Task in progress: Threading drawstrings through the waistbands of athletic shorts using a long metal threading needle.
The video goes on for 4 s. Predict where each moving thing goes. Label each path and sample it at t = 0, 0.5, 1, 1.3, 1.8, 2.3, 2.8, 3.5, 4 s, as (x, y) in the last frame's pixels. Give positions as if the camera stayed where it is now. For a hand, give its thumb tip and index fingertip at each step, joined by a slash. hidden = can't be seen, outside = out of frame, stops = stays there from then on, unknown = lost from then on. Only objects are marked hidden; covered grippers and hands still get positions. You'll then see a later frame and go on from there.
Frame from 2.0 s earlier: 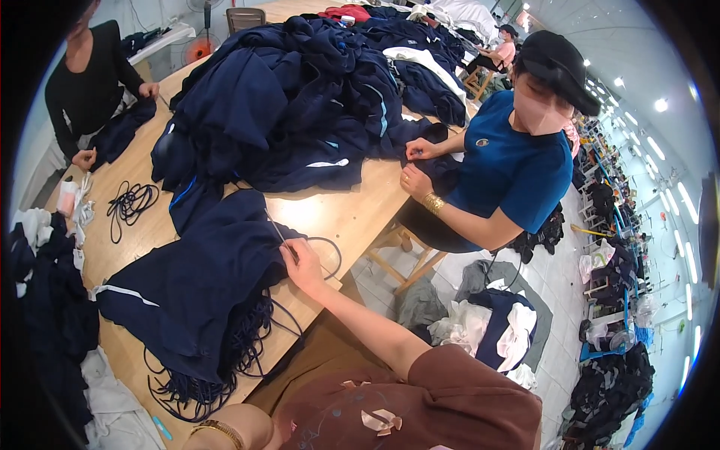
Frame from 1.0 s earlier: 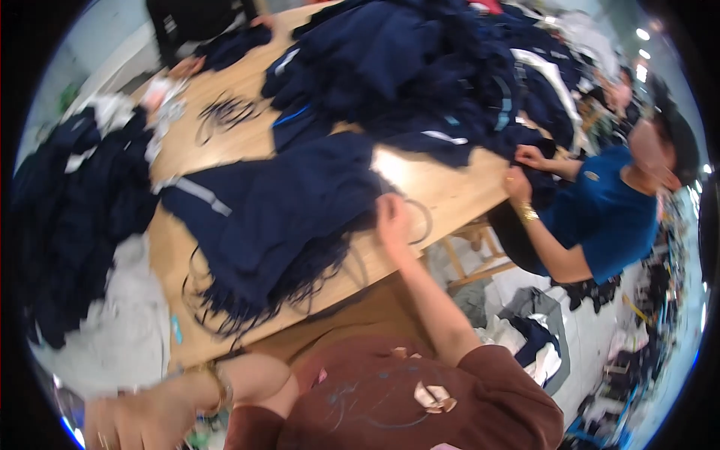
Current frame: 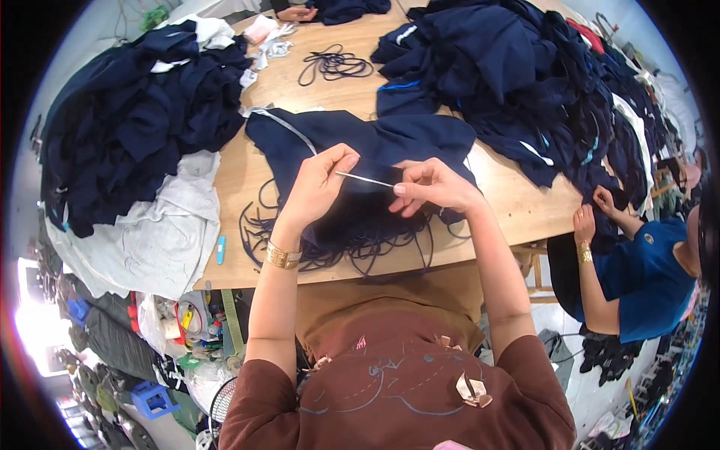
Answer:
navy athletic shorts with white stripe: (366, 163) (362, 174) (354, 158) (359, 163) (378, 172) (380, 181) (377, 169) (378, 176) (384, 179)
long metal threading needle: (367, 180) (400, 160) (393, 173) (399, 201) hidden hidden hidden hidden hidden
single navy drawstring: (456, 227) (483, 203) (474, 195) (463, 235) (473, 177) stops
left hand: (354, 157)/(352, 163) (322, 148)/(316, 153) (360, 185)/(347, 165) (384, 211)/(377, 188) (284, 165)/(278, 148) (401, 270)/(379, 244) (420, 254)/(410, 242) (390, 243)/(370, 227) (375, 234)/(360, 225)
right hand: (395, 189)/(408, 204) (431, 170)/(443, 184) (415, 179)/(435, 181) (402, 212)/(424, 206) (470, 214)/(486, 219) (466, 262)/(467, 256) (396, 244)/(418, 220) (422, 246)/(422, 225) (434, 222)/(468, 224)

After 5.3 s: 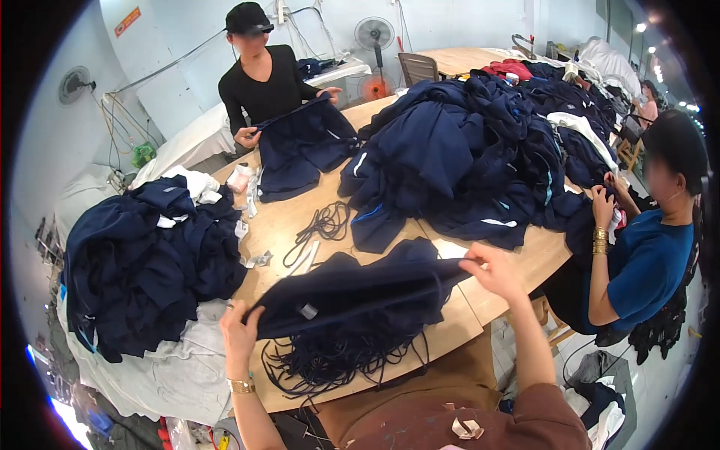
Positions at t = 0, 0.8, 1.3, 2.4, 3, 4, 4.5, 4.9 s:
navy athletic shorts with white stripe: (354, 290) (384, 302) (383, 312) (398, 316) (405, 326) (414, 315) (370, 300) (384, 318)
left hand: (260, 307)/(249, 314) (293, 307)/(281, 285) (386, 356)/(375, 349) (302, 312)/(295, 294) (365, 337)/(355, 337) (394, 344)/(394, 338) (296, 293)/(280, 298) (406, 293)/(390, 282)
right hand: (460, 264)/(470, 264) (450, 300)/(461, 296) (430, 344)/(443, 329) (460, 255)/(456, 273) (425, 290)/(432, 289) (383, 338)/(400, 310) (464, 259)/(457, 222) (420, 309)/(426, 247)

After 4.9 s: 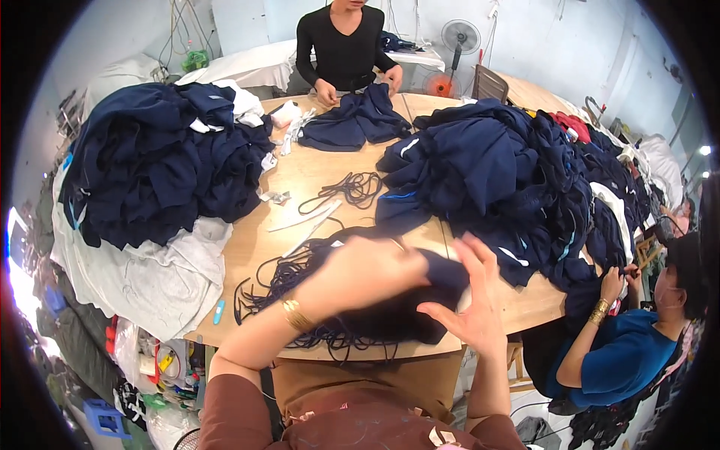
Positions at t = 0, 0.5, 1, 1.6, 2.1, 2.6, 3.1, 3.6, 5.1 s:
navy athletic shorts with white stripe: (388, 298) (448, 273) (482, 288) (418, 296) (371, 328) (375, 339) (370, 340) (347, 284) (420, 330)
bundle of navy drawstrings: (315, 304) (315, 304) (321, 296) (295, 253) stops
left hand: (416, 282)/(408, 265) (352, 220)/(343, 205) (359, 343)/(360, 311) (373, 296)/(356, 261) (307, 266)/(300, 244) (367, 344)/(346, 336) (372, 328)/(368, 320) (315, 227)/(295, 223) (363, 328)/(355, 322)
right hand: (425, 303)/(458, 246) (562, 288)/(575, 297) (560, 274)/(563, 286) (454, 306)/(465, 302) (450, 302)/(457, 298) (420, 331)/(424, 318) (379, 332)/(380, 269) (423, 307)/(427, 261) (372, 344)/(375, 291)

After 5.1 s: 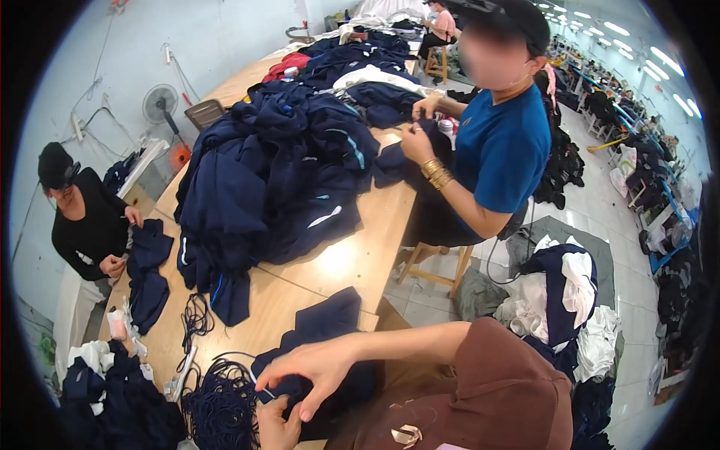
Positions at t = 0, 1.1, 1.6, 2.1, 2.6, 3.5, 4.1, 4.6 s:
navy athletic shorts with white stripe: (326, 360) (312, 380) (319, 365) (324, 349) (259, 378) (297, 391) (325, 369) (325, 373)
left hand: (301, 403)/(295, 405) (269, 429)/(274, 424) (319, 417)/(311, 426) (318, 402)/(307, 408) (182, 408)/(179, 416) (204, 417)/(209, 412) (301, 395)/(290, 400) (305, 402)/(291, 390)
right hand: (308, 416)/(264, 387) (319, 367)/(300, 376) (324, 382)/(319, 387) (327, 416)/(267, 376) (333, 350)/(287, 320) (305, 349)/(303, 341) (323, 384)/(292, 376) (330, 354)/(305, 354)

